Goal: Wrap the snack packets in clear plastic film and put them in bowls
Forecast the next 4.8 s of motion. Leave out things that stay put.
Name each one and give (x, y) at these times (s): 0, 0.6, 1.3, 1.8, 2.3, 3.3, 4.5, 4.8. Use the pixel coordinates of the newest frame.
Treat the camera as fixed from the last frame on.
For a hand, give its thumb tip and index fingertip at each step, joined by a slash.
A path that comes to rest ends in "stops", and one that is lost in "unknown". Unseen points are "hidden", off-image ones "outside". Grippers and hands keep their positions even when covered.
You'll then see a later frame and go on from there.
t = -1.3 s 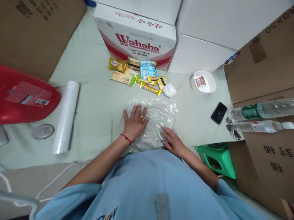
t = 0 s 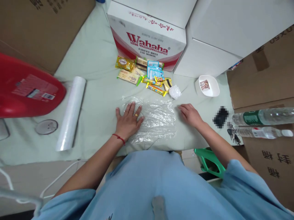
golden yellow snack packet: (124, 64) (124, 64) (124, 64) (124, 64) (124, 64) (151, 113) (152, 117) (152, 117)
beige snack packet with green ends: (130, 77) (130, 77) (131, 79) (154, 113) (165, 76) (152, 77) stops
folded plastic film: (175, 92) (176, 82) (179, 83) stops
left hand: (143, 116)/(142, 105) (143, 117)/(142, 106) (143, 117)/(142, 106) (141, 116)/(142, 106) (141, 116)/(142, 107) (141, 116)/(142, 106) (123, 125)/(136, 115) (125, 141)/(134, 136)
right hand: (181, 112)/(176, 108) (180, 77)/(179, 79) (139, 85)/(138, 81) (158, 109)/(160, 115) (167, 81)/(169, 79) (159, 119)/(157, 118) (160, 133)/(158, 123) (168, 137)/(165, 134)

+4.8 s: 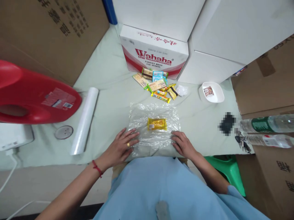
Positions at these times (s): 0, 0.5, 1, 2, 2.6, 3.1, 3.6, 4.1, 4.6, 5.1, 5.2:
clear plastic film sheet: (154, 130) (154, 120) (151, 118) (147, 121) (156, 121) (161, 126) (145, 121) (150, 120) (219, 94) (210, 97) (209, 97)
golden yellow snack packet: (157, 124) (157, 124) (156, 124) (153, 122) (154, 121) (154, 123) (145, 121) (150, 121) (219, 94) (210, 97) (209, 97)
left hand: (131, 146)/(139, 142) (132, 119)/(132, 123) (142, 131)/(148, 127) (128, 118)/(125, 116) (155, 124)/(158, 122) (157, 134)/(163, 124) (149, 137)/(155, 129) (138, 141)/(142, 137) (140, 142)/(144, 135) (139, 142)/(143, 135) (139, 142)/(142, 135)
right hand: (173, 144)/(169, 140) (173, 119)/(170, 118) (164, 110)/(162, 106) (157, 130)/(149, 127) (157, 131)/(151, 131) (172, 128)/(173, 127) (149, 119)/(150, 119) (152, 122)/(152, 117) (222, 91)/(222, 90) (214, 97)/(217, 95) (214, 92)/(215, 91)

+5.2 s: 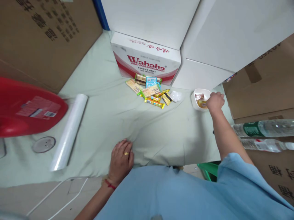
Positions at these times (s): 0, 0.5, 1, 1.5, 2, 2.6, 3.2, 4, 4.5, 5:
clear plastic film sheet: hidden (175, 96) (178, 110) (167, 129) (150, 127) (151, 134) (160, 133) (171, 138) (164, 142) (157, 140)
folded plastic film: (177, 96) (175, 96) (178, 111) (170, 129) (178, 118) (178, 93) stops
left hand: (131, 151)/(134, 143) (129, 150)/(132, 144) (139, 141)/(140, 135) (165, 131)/(166, 132) (146, 126)/(144, 130) (146, 130)/(144, 136) (148, 133)/(146, 137) (157, 140)/(163, 143) (155, 136)/(156, 141) (150, 134)/(149, 138)
right hand: (208, 98)/(209, 96) (179, 98)/(178, 98) (181, 112)/(184, 113) (174, 131)/(172, 130) (181, 118)/(183, 116) (159, 131)/(161, 133) (176, 129)/(177, 129) (180, 130)/(181, 131) (176, 129)/(178, 130) (168, 133)/(169, 132)

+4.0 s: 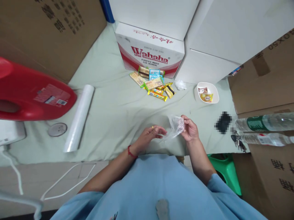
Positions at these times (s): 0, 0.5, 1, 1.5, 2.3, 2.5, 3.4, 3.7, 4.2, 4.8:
clear plastic film sheet: (172, 128) (166, 132) (159, 130) (159, 131) (152, 127) (157, 127) (152, 131) (153, 130) (154, 126) (158, 132)
left hand: (159, 129)/(165, 132) (157, 125)/(158, 131) (152, 123)/(152, 128) (152, 125)/(150, 126) (149, 128)/(147, 127) (153, 131)/(150, 133) (141, 120)/(137, 126) (137, 117)/(144, 125) (137, 121)/(137, 118) (153, 120)/(151, 120)
right hand: (182, 121)/(183, 122) (177, 119)/(179, 121) (169, 124)/(171, 123) (170, 126)/(170, 124) (169, 121)/(165, 124) (160, 128)/(161, 128) (168, 131)/(169, 129) (167, 129)/(168, 128) (174, 128)/(175, 129) (174, 137)/(175, 139)

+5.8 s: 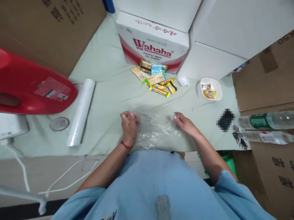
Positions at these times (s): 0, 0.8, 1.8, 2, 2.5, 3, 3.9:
clear plastic film sheet: (155, 128) (164, 117) (159, 122) (161, 122) (158, 123) (157, 124) (155, 122)
left hand: (132, 111)/(132, 115) (139, 113)/(141, 108) (140, 109)/(144, 108) (152, 115)/(155, 112) (151, 119)/(150, 108) (148, 119)/(150, 109) (143, 118)/(144, 108)
right hand: (173, 118)/(174, 114) (188, 101)/(187, 100) (155, 139)/(147, 136) (150, 141)/(145, 138) (170, 144)/(168, 133) (167, 120)/(165, 111) (164, 87)/(162, 82)

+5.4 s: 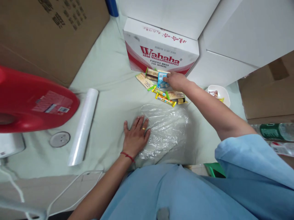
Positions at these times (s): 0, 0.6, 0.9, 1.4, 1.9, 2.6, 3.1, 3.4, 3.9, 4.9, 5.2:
light blue snack packets: (163, 79) (174, 77) (207, 108) (206, 124) (200, 127) (160, 132) (158, 137) (156, 133) (159, 133) (159, 131) (156, 131)
right hand: (166, 84)/(164, 82) (175, 78)/(175, 77) (206, 107)/(206, 105) (208, 124)/(209, 122) (202, 129)/(201, 126) (159, 134)/(160, 130) (158, 140)/(155, 126) (159, 135)/(157, 130) (159, 130)/(157, 129) (161, 136)/(156, 123) (158, 135)/(153, 122)

